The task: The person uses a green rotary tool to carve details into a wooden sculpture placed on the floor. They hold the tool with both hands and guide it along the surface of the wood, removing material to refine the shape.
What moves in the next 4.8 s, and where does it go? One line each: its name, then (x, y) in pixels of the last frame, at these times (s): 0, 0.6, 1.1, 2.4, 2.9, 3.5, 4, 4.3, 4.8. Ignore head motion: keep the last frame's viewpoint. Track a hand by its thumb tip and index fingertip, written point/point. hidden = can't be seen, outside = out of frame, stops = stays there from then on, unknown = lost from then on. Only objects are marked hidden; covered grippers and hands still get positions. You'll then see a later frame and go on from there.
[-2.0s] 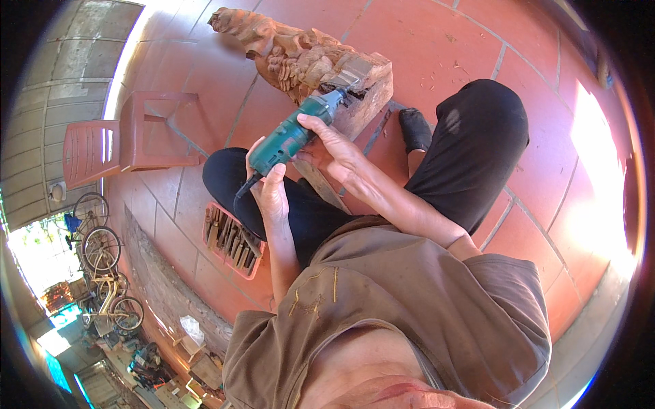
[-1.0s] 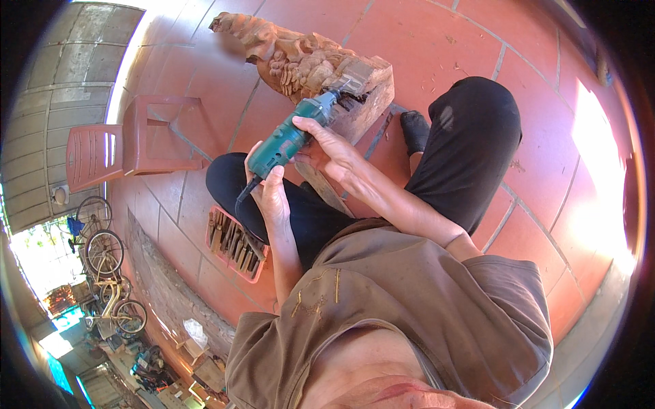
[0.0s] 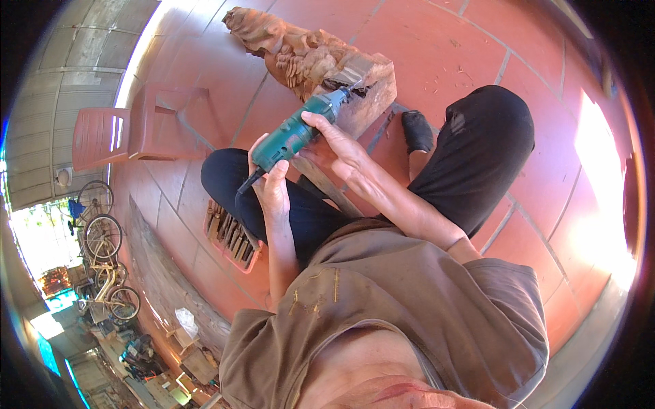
green rotary tool: (294, 133) (295, 116) (298, 116) stops
left hand: (284, 161)/(265, 136) (283, 148)/(265, 116) (286, 146)/(269, 116) (290, 145)/(273, 115) stops
right hand: (305, 115)/(302, 118) (307, 99)/(305, 101) (311, 99)/(310, 101) stops

